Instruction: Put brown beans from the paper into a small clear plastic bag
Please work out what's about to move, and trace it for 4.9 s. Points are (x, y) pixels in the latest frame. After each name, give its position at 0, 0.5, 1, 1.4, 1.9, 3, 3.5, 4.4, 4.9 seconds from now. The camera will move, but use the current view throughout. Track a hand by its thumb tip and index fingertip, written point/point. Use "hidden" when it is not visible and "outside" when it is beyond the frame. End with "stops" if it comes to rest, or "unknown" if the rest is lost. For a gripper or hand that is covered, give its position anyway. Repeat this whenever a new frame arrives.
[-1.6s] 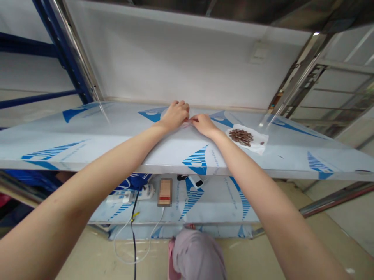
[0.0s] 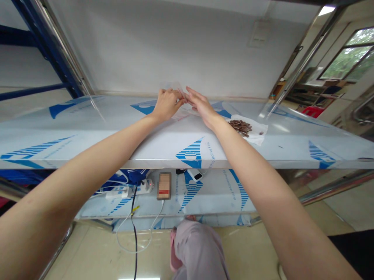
small clear plastic bag: (177, 95) (183, 98) (182, 95) (182, 92) (187, 107) (195, 107) stops
brown bean: (261, 133) (261, 133) (261, 133) (261, 133) (261, 133) (261, 133) (261, 131) (208, 95) (191, 124)
left hand: (184, 98)/(183, 102) (189, 103)/(186, 105) (189, 103)/(188, 107) (188, 101)/(186, 107) (191, 104)/(194, 91) (205, 108)/(202, 104) (203, 110)/(202, 95) (210, 106)/(205, 95) (209, 106)/(206, 94)
right hand: (187, 90)/(182, 87) (183, 96)/(182, 101) (184, 97)/(182, 102) (189, 99)/(184, 105) (191, 102)/(187, 109) (263, 121)/(258, 119) (264, 131)/(260, 130) (212, 93)/(210, 95) (229, 93)/(227, 96)

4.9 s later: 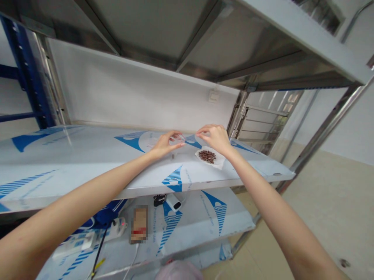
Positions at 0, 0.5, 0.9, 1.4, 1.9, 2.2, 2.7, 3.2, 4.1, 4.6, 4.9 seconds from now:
brown bean: hidden hidden (212, 161) (207, 142) (183, 139) hidden hidden hidden hidden hidden hidden
right hand: (197, 136)/(196, 137) (213, 161)/(214, 161) (213, 160)/(212, 162) (206, 145)/(206, 145) (184, 140)/(183, 141) (196, 139)/(194, 140) (212, 162)/(211, 162) (210, 161)/(209, 163) (193, 136)/(191, 136) (208, 161)/(205, 161) (206, 158)/(205, 159)

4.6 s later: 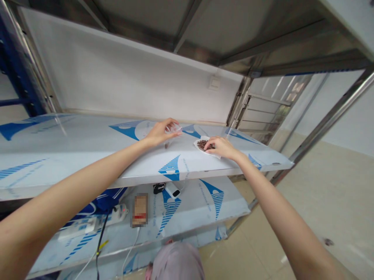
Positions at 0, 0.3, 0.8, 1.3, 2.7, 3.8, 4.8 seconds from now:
left hand: (181, 133)/(178, 126) (181, 134)/(179, 126) (183, 135)/(180, 128) (183, 135)/(180, 126) (182, 136)/(180, 128) (168, 121)/(168, 123) (169, 126)/(169, 127)
right hand: (206, 150)/(204, 151) (204, 147)/(203, 149) (178, 128)/(176, 128) (185, 129)/(182, 129) (180, 128)/(178, 132) (173, 129)/(177, 124) (172, 130)/(175, 127)

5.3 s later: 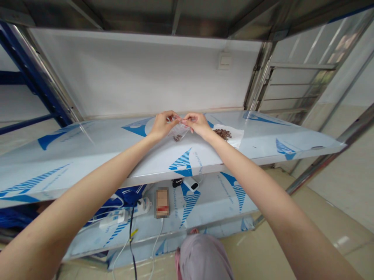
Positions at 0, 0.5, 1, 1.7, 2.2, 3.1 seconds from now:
small clear plastic bag: (179, 130) (179, 132) (185, 127) (186, 130) (189, 128) (186, 127)
left hand: (179, 119)/(180, 120) (178, 120)/(179, 121) (142, 108)/(140, 110) (183, 131)/(184, 131) (180, 126)/(187, 122) (188, 127)/(183, 130)
right hand: (178, 119)/(183, 124) (181, 120)/(180, 127) (188, 132)/(186, 127) (188, 131)/(189, 131) (191, 121)/(187, 122) (185, 119)/(187, 124)

